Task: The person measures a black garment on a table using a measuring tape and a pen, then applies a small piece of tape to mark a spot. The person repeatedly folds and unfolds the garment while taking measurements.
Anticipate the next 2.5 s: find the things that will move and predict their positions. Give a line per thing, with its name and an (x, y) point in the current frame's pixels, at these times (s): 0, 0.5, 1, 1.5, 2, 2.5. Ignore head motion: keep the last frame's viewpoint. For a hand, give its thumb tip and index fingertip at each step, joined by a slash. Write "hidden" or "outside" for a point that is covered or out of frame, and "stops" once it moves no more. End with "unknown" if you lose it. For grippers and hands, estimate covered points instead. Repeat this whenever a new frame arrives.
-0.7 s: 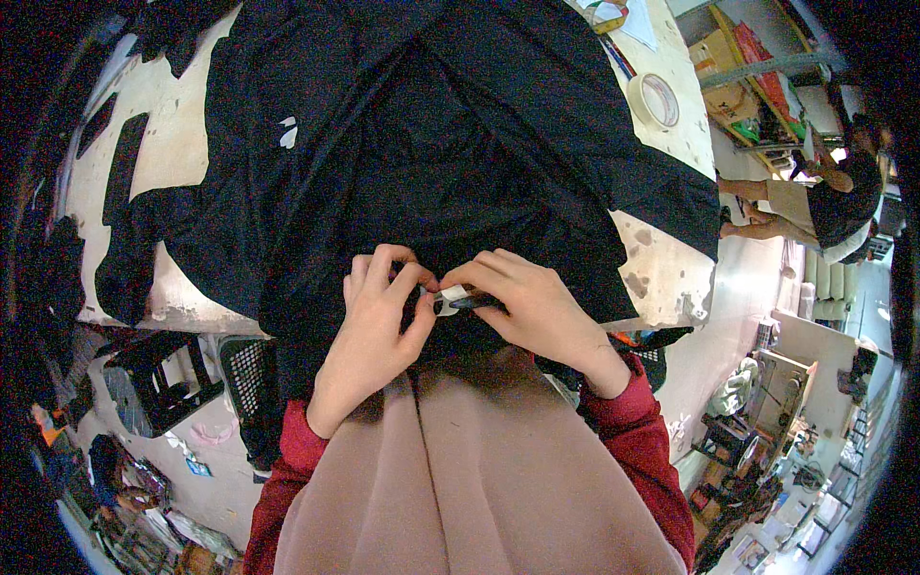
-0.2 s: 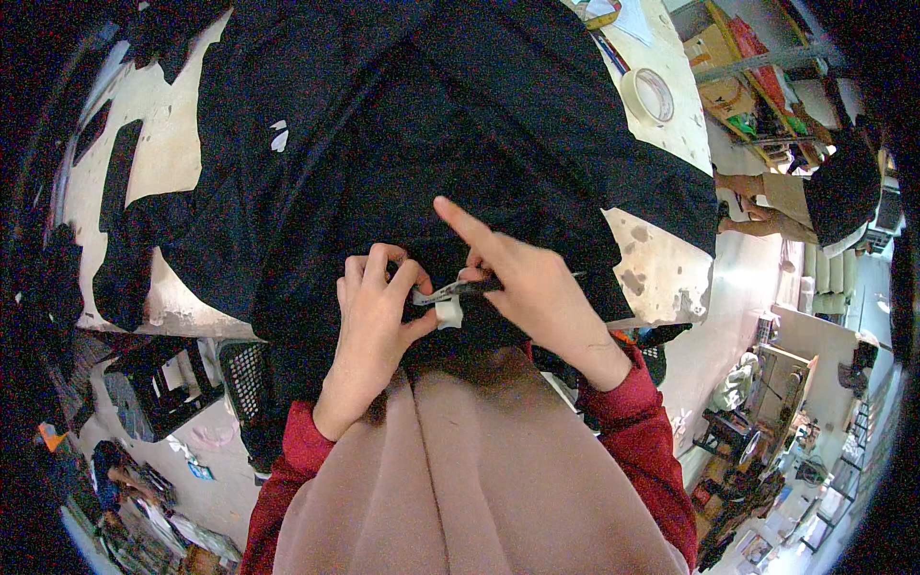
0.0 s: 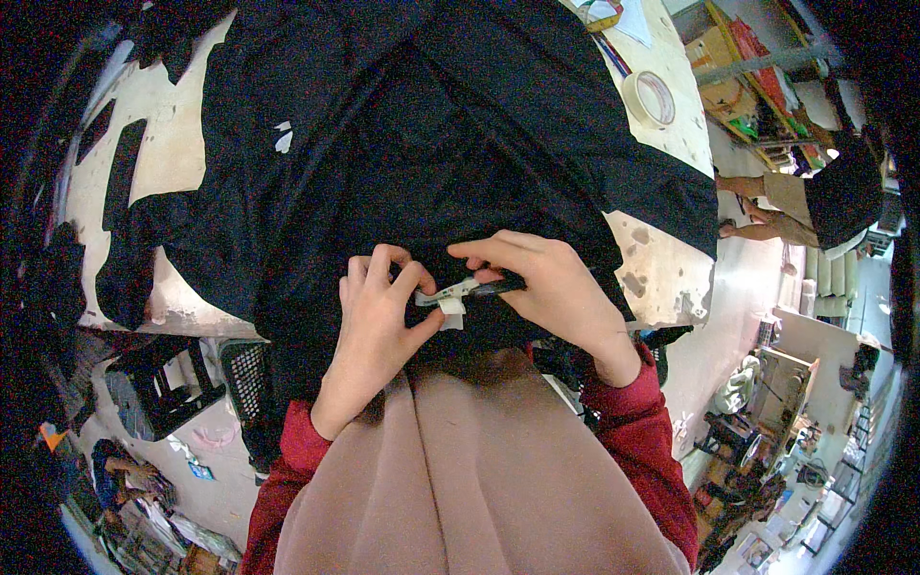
small piece of masking tape: (451, 305) (442, 284) (447, 281) (451, 283) (440, 295) (440, 307)
left hand: (435, 310)/(424, 288) (438, 297)/(425, 288) (437, 301)/(425, 288) (434, 290)/(426, 280) (437, 309)/(432, 289) (441, 315)/(429, 300)
right hand: (490, 287)/(456, 248) (464, 294)/(456, 269) (463, 277)/(471, 250) (472, 303)/(467, 285) (461, 305)/(453, 285) (456, 306)/(452, 287)

